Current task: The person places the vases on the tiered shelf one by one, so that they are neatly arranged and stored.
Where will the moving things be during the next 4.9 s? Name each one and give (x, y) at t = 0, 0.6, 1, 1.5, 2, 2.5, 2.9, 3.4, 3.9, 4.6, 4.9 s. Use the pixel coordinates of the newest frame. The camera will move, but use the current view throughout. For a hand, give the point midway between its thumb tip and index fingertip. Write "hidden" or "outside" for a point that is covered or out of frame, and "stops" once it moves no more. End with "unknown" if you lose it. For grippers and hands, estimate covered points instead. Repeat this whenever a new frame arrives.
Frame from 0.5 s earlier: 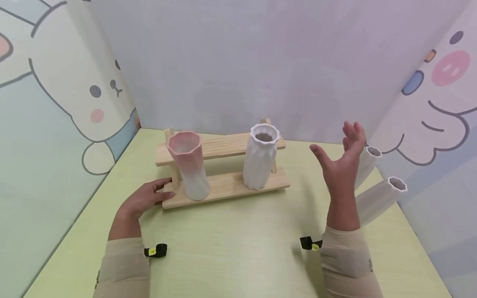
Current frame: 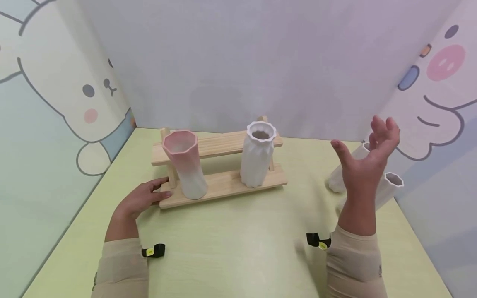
tall white ribbed vase: (383, 192) (383, 192) (383, 192) (383, 192) (366, 201) (364, 199) (363, 195) (358, 192) (351, 189) (338, 189) (333, 190)
right hand: (365, 128) (402, 136) (413, 154) (390, 171) (382, 179) (382, 177) (379, 171) (373, 166) (367, 162) (352, 160) (346, 160)

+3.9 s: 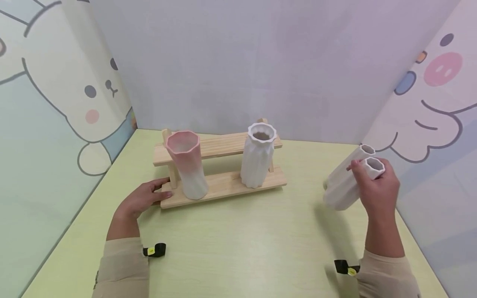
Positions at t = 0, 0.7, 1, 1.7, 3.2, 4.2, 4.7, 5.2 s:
tall white ribbed vase: (350, 185) (338, 185) (333, 186) (322, 183) (299, 184) (285, 183) (273, 185) (262, 185)
right hand: (364, 164) (349, 161) (344, 161) (329, 162) (302, 164) (286, 163) (272, 166) (259, 167)

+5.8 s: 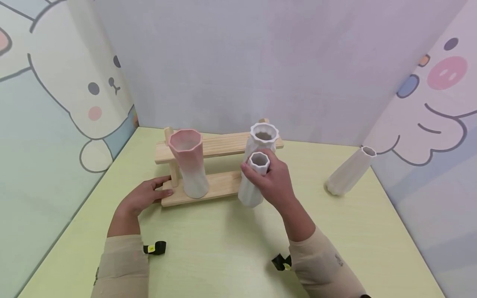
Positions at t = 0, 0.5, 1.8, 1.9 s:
tall white ribbed vase: (253, 182) (244, 177) (232, 167) (231, 166)
right hand: (247, 164) (239, 160) (222, 148) (222, 146)

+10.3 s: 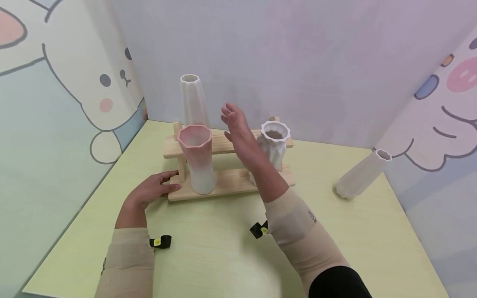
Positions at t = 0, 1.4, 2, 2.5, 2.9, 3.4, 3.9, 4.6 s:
right hand: (228, 105) (254, 154) (275, 162) (299, 162) (311, 160) (329, 154) (353, 150) (397, 145)

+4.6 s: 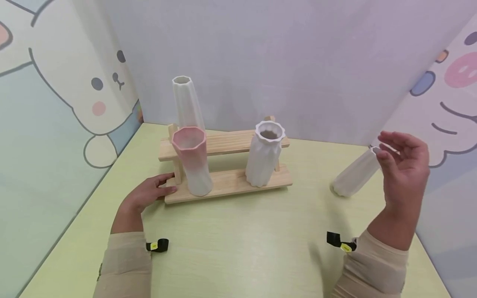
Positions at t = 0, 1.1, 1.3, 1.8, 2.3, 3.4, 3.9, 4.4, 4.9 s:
tall white ribbed vase: (358, 173) (358, 172) (357, 173) (357, 173) (355, 171) (347, 167) (338, 166) (330, 166) (322, 166)
right hand: (393, 143) (373, 153) (368, 156) (367, 156) (365, 155) (357, 150) (347, 148) (337, 148) (327, 149)

